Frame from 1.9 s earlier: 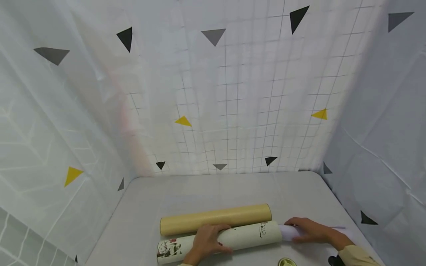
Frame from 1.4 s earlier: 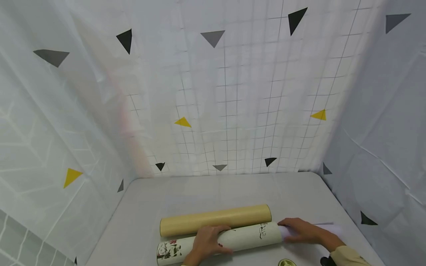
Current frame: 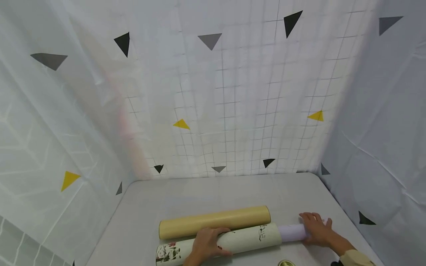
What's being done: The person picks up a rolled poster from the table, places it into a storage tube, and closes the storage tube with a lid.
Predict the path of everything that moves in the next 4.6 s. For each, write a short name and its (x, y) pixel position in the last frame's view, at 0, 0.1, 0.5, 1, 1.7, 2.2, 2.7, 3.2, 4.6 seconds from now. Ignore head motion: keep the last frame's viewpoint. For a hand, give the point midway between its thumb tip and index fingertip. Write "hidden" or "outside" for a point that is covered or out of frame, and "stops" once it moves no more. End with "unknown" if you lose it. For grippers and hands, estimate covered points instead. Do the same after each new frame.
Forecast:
pale lavender rolled poster: (295, 232) (295, 232) (294, 231) (289, 232) (285, 232) (281, 232) hidden hidden hidden
right hand: (306, 230) (307, 230) (307, 232) (299, 235) (290, 234) (283, 235) (280, 233) (278, 232) (290, 253)

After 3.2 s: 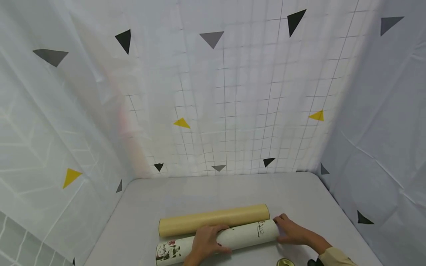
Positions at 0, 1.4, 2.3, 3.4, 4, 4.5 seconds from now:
round gold metal lid: (285, 263) (285, 263) (285, 250) (285, 232) (285, 227) (284, 222)
right hand: (277, 231) (289, 252) (285, 246) (284, 233) (285, 226) (282, 217)

